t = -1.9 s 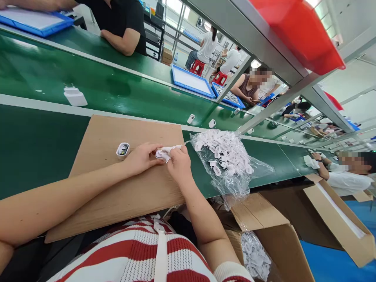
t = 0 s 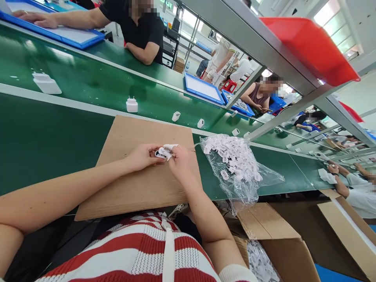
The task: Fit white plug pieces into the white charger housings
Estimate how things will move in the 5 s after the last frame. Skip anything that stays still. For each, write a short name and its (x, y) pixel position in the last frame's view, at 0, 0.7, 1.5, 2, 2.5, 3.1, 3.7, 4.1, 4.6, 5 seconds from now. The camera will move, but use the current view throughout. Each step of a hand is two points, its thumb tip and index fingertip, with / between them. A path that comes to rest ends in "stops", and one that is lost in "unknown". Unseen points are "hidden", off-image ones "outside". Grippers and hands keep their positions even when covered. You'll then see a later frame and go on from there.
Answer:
white charger housing: (160, 154) (162, 153) (146, 120) (114, 107) (67, 87) stops
white plug piece: (167, 153) (170, 152) (146, 117) (111, 101) (61, 79) stops
white charger housing: (176, 116) (176, 116) (176, 116) (176, 116) (174, 134) (177, 158) (180, 162) (172, 168) (148, 101) (153, 100)
white plug piece: hidden hidden hidden (230, 168) (214, 166) (186, 160) (186, 162) (177, 167) (147, 97) (154, 94)
white charger housing: (201, 123) (201, 123) (201, 123) (201, 123) (201, 123) (201, 123) (201, 123) (201, 123) (201, 123) (188, 118)
left hand: (167, 160)/(167, 152) (166, 159)/(165, 152) (150, 122)/(141, 122) unknown
right hand: (171, 155)/(163, 148) (170, 156)/(162, 152) (203, 159)/(200, 152) (217, 166)/(220, 159) (200, 164)/(199, 158) (176, 157)/(171, 150) (177, 161)/(171, 157) (175, 158)/(171, 154) (217, 155)/(218, 151) (216, 156)/(217, 150)

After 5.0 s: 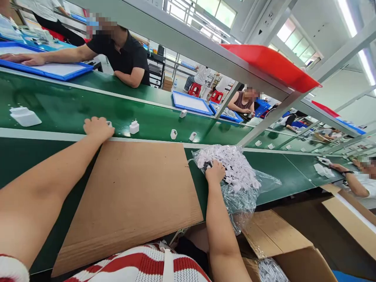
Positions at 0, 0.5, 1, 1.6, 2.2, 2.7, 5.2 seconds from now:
white charger housing: (167, 138) (164, 133) (180, 131) (158, 151) (127, 179) (128, 169) (128, 169)
white charger housing: (174, 134) (174, 134) (187, 133) hidden hidden (134, 171) (134, 171)
white charger housing: (193, 136) (193, 136) (189, 134) (183, 153) (154, 182) (162, 186) (154, 162)
white plug piece: hidden hidden hidden (211, 165) (178, 179) (167, 170) (124, 124)
right hand: (211, 169)/(211, 162) (209, 169)/(210, 162) (209, 168)/(208, 162) (205, 160)/(207, 155) (177, 177)/(177, 168) (172, 173)/(163, 170) (246, 172)/(240, 164)

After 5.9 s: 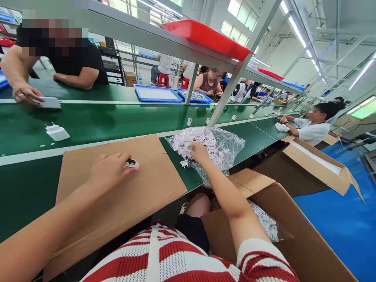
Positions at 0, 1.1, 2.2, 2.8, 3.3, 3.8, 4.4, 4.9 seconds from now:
white charger housing: (132, 164) (134, 170) (130, 169) (135, 170) (104, 133) outside stops
white charger housing: (97, 167) (97, 167) (97, 167) (97, 167) (97, 167) (97, 167) (111, 172) (100, 173)
white plug piece: hidden (142, 167) (119, 163) (128, 165) (97, 130) (60, 129) stops
white plug piece: hidden hidden hidden hidden (179, 161) (159, 161) (130, 163) (118, 172)
left hand: (134, 166)/(127, 162) (144, 174)/(144, 169) (144, 173)/(144, 167) (143, 174)/(142, 175) (112, 135)/(106, 133) (99, 163)/(108, 148) (133, 176)/(133, 173) (130, 176)/(133, 166)
right hand: (191, 151)/(187, 149) (157, 171)/(157, 170) (148, 168)/(139, 169) (148, 171)/(141, 173) (188, 165)/(180, 162) (161, 160)/(164, 159) (137, 164)/(142, 161) (133, 172)/(123, 168)

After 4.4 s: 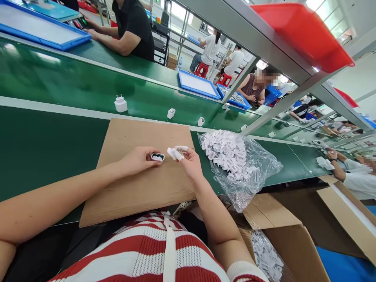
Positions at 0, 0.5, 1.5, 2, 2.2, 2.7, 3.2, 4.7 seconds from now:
white charger housing: (157, 157) (154, 156) (129, 117) (118, 99) (115, 100) (102, 101) stops
white plug piece: (174, 154) (158, 157) (128, 114) (115, 95) (106, 94) stops
white charger housing: (171, 114) (171, 114) (171, 114) (171, 114) (143, 103) (163, 134) (167, 157) (167, 156)
white plug piece: hidden hidden hidden hidden hidden (191, 166) (182, 160) (170, 153)
right hand: (172, 153)/(175, 150) (164, 158)/(156, 151) (180, 157)/(177, 150) (213, 156)/(211, 152) (211, 158)/(210, 154) (189, 166)/(191, 166) (179, 157)/(179, 155) (173, 157)/(166, 155)

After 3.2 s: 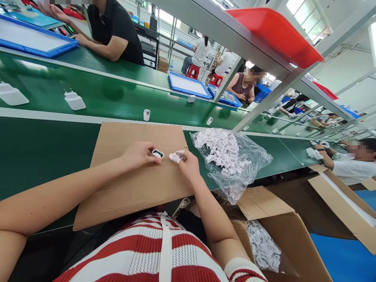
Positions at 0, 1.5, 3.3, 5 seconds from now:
white charger housing: (157, 154) (157, 153) (78, 105) (78, 105)
white plug piece: (175, 157) (162, 151) (73, 99) (73, 99)
white charger housing: (146, 114) (146, 114) hidden (149, 137)
white plug piece: hidden hidden (188, 158) (145, 133)
right hand: (172, 156)/(173, 154) (166, 156)/(159, 154) (184, 157)/(185, 151) (182, 151)/(180, 144)

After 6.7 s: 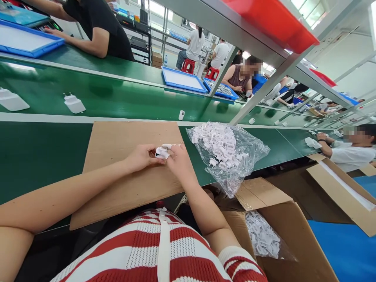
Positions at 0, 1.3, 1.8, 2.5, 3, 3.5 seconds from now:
white charger housing: (160, 153) (164, 156) (131, 104) (112, 105) stops
white plug piece: (165, 154) (170, 156) (129, 100) (110, 99) stops
white charger housing: (182, 115) (182, 115) (182, 115) (162, 148) stops
white plug piece: hidden hidden (215, 163) (184, 154) (167, 150) (167, 149)
left hand: (167, 161)/(161, 157) (165, 157)/(156, 157) (141, 106)/(127, 93) (165, 148)/(162, 144) (168, 154)/(166, 143) (167, 154)/(166, 144)
right hand: (167, 153)/(161, 148) (173, 157)/(167, 152) (219, 166)/(212, 158) (180, 153)/(181, 151) (170, 150)/(165, 150) (172, 152)/(167, 153)

